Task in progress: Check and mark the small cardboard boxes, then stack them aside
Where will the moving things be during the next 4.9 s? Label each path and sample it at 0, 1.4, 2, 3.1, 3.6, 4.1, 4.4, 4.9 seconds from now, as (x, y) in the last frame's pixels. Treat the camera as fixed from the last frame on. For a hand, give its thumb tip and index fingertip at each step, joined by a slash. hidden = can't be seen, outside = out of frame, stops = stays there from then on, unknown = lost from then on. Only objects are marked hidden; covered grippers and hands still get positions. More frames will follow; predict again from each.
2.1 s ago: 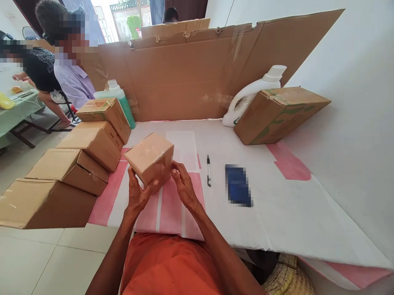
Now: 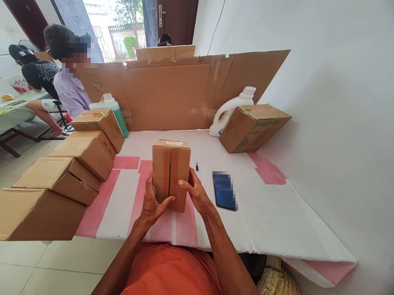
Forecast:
long narrow cardboard box with white label: (171, 174) (179, 172) (161, 175) (175, 209) (175, 223) (174, 231) stops
black and clear pen: (197, 168) (197, 168) (197, 168) (197, 168) (197, 168) (197, 168) (198, 178) (216, 153)
left hand: (172, 194)/(153, 170) (175, 203)/(149, 177) (139, 165)/(135, 151) (170, 166)/(168, 148) (171, 174)/(175, 171) (164, 179)/(167, 176) (174, 190)/(170, 172) (174, 194)/(168, 172)

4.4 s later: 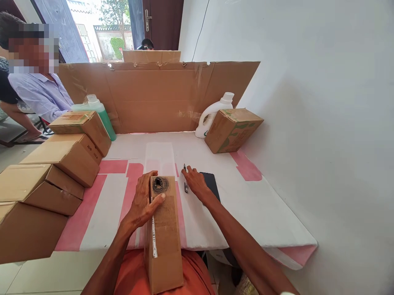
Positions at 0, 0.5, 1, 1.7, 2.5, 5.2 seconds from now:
long narrow cardboard box with white label: (164, 234) (163, 233) (162, 234) (158, 236) (161, 225) hidden
black and clear pen: (185, 179) (200, 155) (183, 177) (177, 192) (191, 172) (179, 183)
dark smartphone: (211, 185) (211, 185) (211, 185) (211, 185) (211, 185) (154, 189)
left hand: (162, 193)/(158, 175) (161, 197)/(156, 175) (161, 198)/(155, 176) (158, 200)/(152, 178) (158, 200)/(151, 178) unknown
right hand: (191, 177)/(183, 174) (188, 161)/(187, 166) (171, 177)/(172, 179) (162, 185)/(158, 187) (177, 166)/(174, 172) (171, 180)/(143, 189)

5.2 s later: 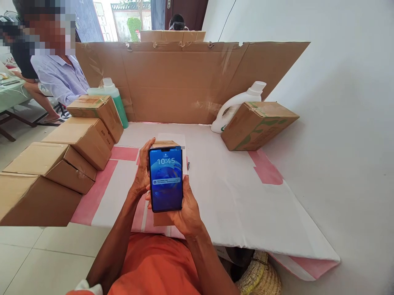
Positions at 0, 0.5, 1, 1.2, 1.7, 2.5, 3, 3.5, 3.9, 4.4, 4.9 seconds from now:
long narrow cardboard box with white label: hidden (162, 181) (159, 176) (159, 173) (157, 172) (152, 152) (226, 135) (292, 150) (289, 141) (292, 143) hidden
dark smartphone: (166, 179) (185, 179) (208, 177) (209, 178) stops
right hand: (185, 172)/(154, 178) (211, 174)/(172, 178) (215, 169)/(215, 182) (217, 177)/(215, 181) (170, 200)/(167, 174) (152, 181)/(163, 162) (204, 162)/(216, 157) (270, 159)/(283, 160) (270, 157)/(283, 159) (273, 153)/(273, 158) unknown

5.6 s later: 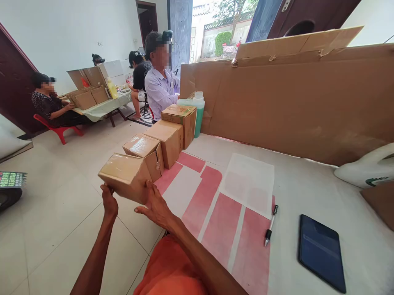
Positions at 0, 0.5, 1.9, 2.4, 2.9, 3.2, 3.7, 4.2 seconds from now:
wide plain cardboard box: (126, 178) (207, 194) (237, 193) (232, 181) (242, 192) (252, 199) (263, 206) (267, 203)
left hand: (102, 186)/(117, 178) (183, 221)/(181, 201) (216, 163)/(212, 156) (204, 169)/(203, 173) (211, 175)/(206, 168) (227, 205)/(212, 188) (227, 224)/(217, 211) (283, 179)/(265, 165)
right hand: (135, 211)/(145, 181) (218, 217)/(218, 196) (258, 238)/(270, 222) (253, 217)/(269, 205) (325, 221)/(285, 211) (312, 204)/(306, 202) (294, 200)/(297, 183) (296, 189)/(305, 166)

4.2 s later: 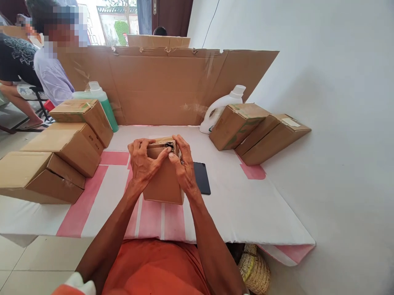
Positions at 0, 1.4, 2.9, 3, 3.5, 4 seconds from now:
wide plain cardboard box: (164, 172) (156, 192) stops
black and clear pen: hidden (188, 170) (198, 175) (190, 183) (223, 178) (203, 175)
left hand: (167, 150)/(156, 144) (162, 160)/(155, 159) (170, 170)/(151, 157) (171, 170)/(151, 157) stops
right hand: (171, 155)/(172, 137) (188, 173)/(186, 174) (200, 166)/(183, 182) (188, 167)/(179, 170) (236, 185)/(187, 164) (191, 165)/(180, 164)

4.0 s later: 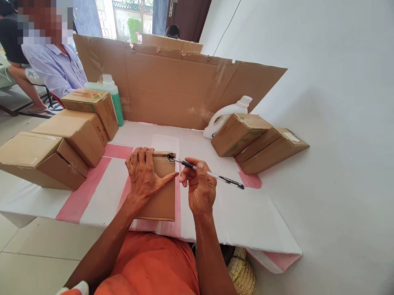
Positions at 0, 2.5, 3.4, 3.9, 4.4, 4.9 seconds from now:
wide plain cardboard box: (156, 187) (156, 186) (137, 157) (253, 165) (253, 153) (251, 157)
black and clear pen: (208, 173) (182, 172) stops
left hand: (174, 169)/(154, 150) (120, 172)/(131, 163) (131, 161)/(127, 157) (225, 164)/(227, 150) (208, 181)/(204, 170) (168, 171)/(166, 167)
right hand: (199, 162)/(187, 161) (188, 167)/(172, 162) (144, 179)/(155, 156) unknown

